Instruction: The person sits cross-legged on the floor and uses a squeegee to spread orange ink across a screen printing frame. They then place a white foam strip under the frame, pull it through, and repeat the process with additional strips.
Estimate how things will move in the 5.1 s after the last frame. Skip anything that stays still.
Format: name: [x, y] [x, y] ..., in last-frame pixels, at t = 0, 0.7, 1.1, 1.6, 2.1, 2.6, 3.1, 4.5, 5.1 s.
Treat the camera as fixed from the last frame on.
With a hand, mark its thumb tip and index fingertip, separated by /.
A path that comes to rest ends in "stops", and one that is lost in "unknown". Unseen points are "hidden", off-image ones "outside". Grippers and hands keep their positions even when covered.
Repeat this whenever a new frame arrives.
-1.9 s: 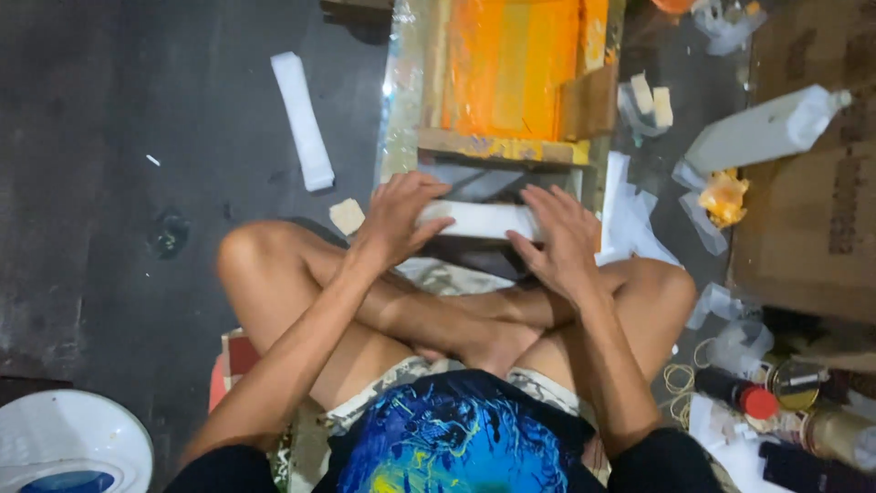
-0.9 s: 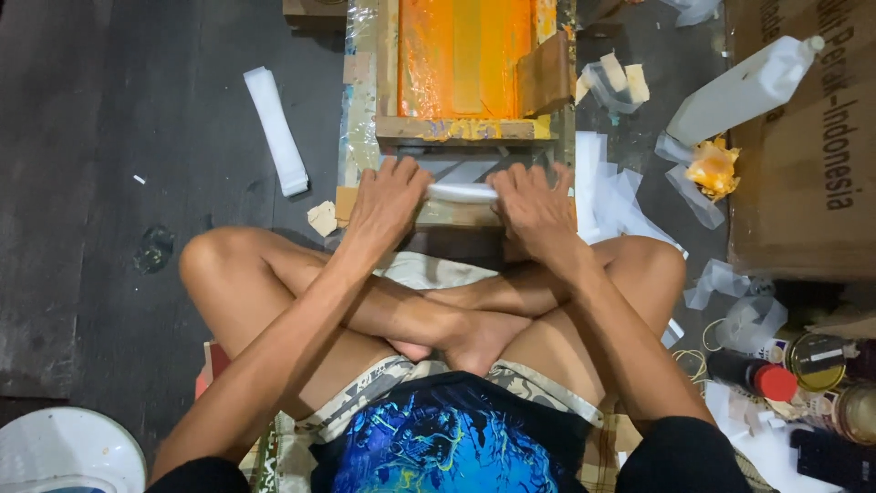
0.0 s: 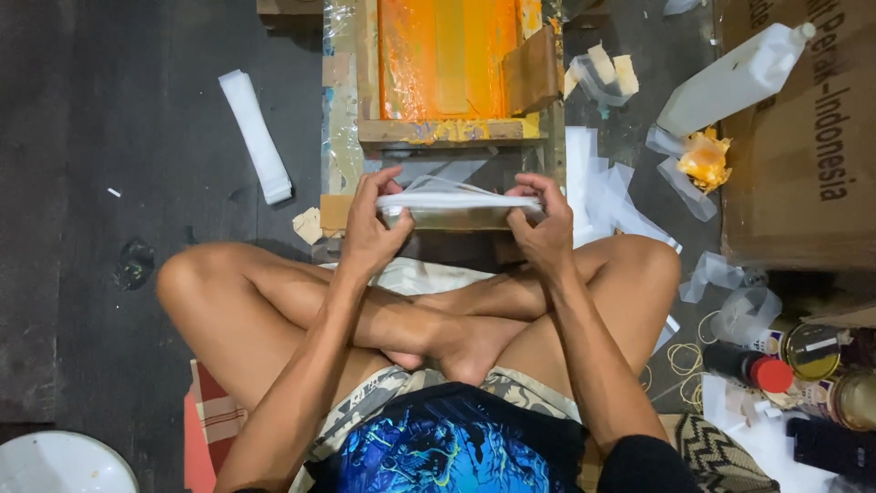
stack of white strips: [458, 201] [460, 215] [467, 211] [470, 210] [474, 211] [459, 212] stops
single translucent white strip: hidden hidden hidden hidden hidden [469, 195] [490, 178] [462, 89] [460, 77]
wooden screen printing frame with orange ink: [449, 59] [449, 59] [449, 59] [449, 59] [449, 59] [449, 59] [449, 59] outside outside
left hand: [409, 213]/[400, 170] [403, 213]/[402, 200] [437, 231]/[445, 197] [435, 220]/[430, 203] [439, 205]/[439, 202] [404, 175]/[410, 166] [387, 153]/[377, 151] [359, 18]/outside outside
right hand: [513, 214]/[513, 184] [511, 214]/[513, 196] [496, 233]/[493, 192] [493, 218]/[509, 182] [505, 209]/[526, 171] [554, 195]/[548, 179] [582, 204]/[568, 187] [467, 170]/[466, 135] [464, 171]/[461, 140]

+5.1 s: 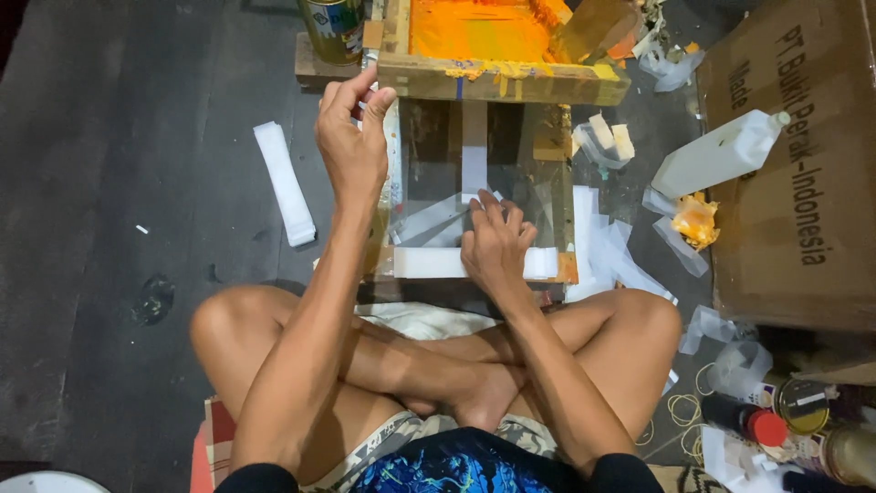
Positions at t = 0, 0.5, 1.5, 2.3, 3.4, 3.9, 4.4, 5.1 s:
stack of white strips: [463, 263] [463, 263] [463, 263] [463, 263] [469, 261] [473, 247] stops
wooden screen printing frame with orange ink: [486, 38] [483, 37] [480, 53] [467, 101] [478, 121] stops
left hand: [393, 92]/[377, 70] [394, 95]/[378, 76] [390, 118]/[374, 99] [391, 203]/[386, 199] [434, 272]/[437, 261] [443, 263]/[426, 228] [433, 258]/[440, 246] [419, 257]/[427, 246]
right hand: [475, 234]/[472, 205] [473, 230]/[471, 199] [483, 240]/[475, 207] [496, 248]/[488, 218] [505, 275]/[503, 257] [524, 268]/[527, 241] [540, 266]/[535, 245] [537, 264]/[549, 237]

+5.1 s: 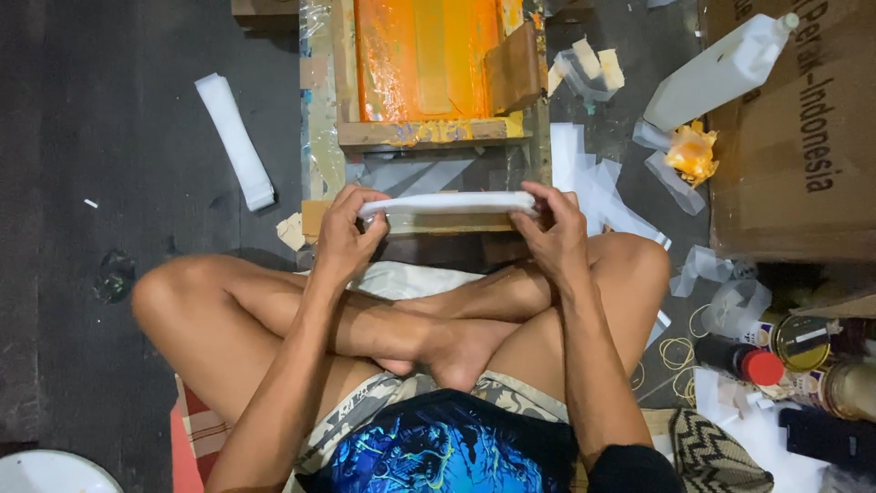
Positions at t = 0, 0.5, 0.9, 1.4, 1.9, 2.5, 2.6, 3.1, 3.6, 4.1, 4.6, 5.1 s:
right hand: [514, 217]/[525, 186] [523, 225]/[537, 208] [532, 214]/[532, 197] [522, 218]/[523, 214] [538, 211]/[534, 197] [540, 201]/[533, 200] [537, 201]/[532, 200] [532, 208]/[531, 204] [530, 209]/[526, 204] [528, 215]/[535, 187] [513, 227]/[523, 185] [519, 201]/[530, 187]

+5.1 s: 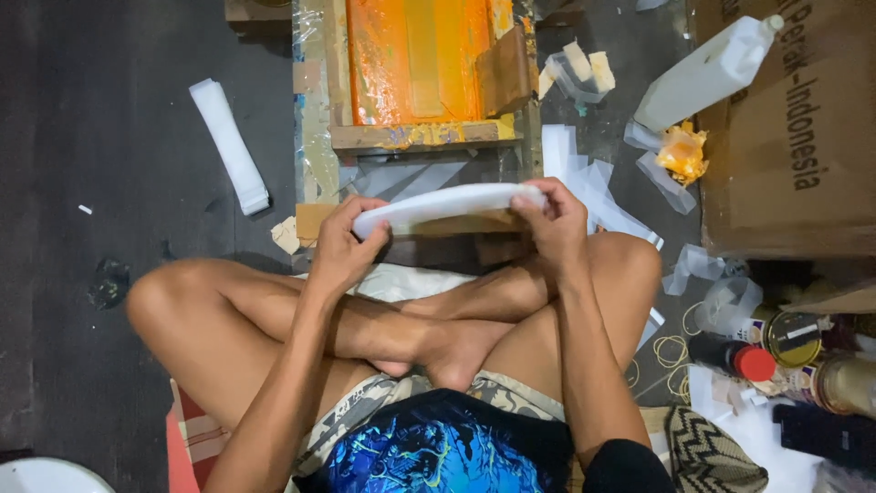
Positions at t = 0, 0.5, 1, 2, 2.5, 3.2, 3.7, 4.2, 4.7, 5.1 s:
stack of white strips: [448, 201] [461, 232] [423, 258] [460, 252] [456, 234] [435, 213] stops
left hand: [386, 227]/[390, 213] [439, 259]/[441, 251] [441, 237]/[446, 258] [447, 288]/[441, 318] [402, 259]/[407, 255] [397, 222]/[382, 206] [378, 231]/[362, 188] [354, 233]/[349, 190] [372, 237]/[361, 201] [368, 226]/[366, 211]
right hand: [513, 204]/[523, 189] [490, 169]/[515, 134] [459, 176]/[446, 153] [509, 153]/[500, 140] [524, 183]/[508, 177] [488, 226]/[486, 211] [502, 226]/[490, 208] [505, 227]/[486, 213] [482, 226]/[482, 210] [495, 229]/[502, 208]

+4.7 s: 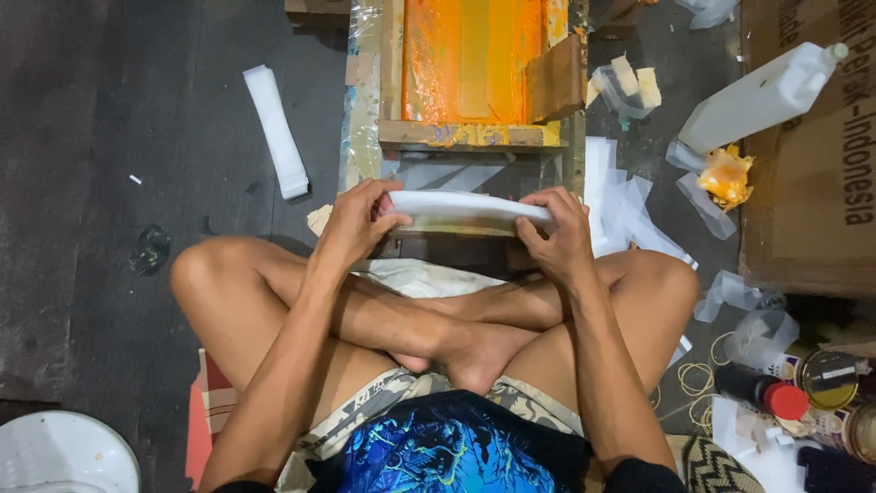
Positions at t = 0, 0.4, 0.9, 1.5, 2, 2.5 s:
right hand: [520, 219]/[521, 203] [533, 224]/[541, 204] [544, 226]/[555, 200] [545, 226]/[555, 199] [542, 224]/[555, 193] [546, 220]/[552, 191]

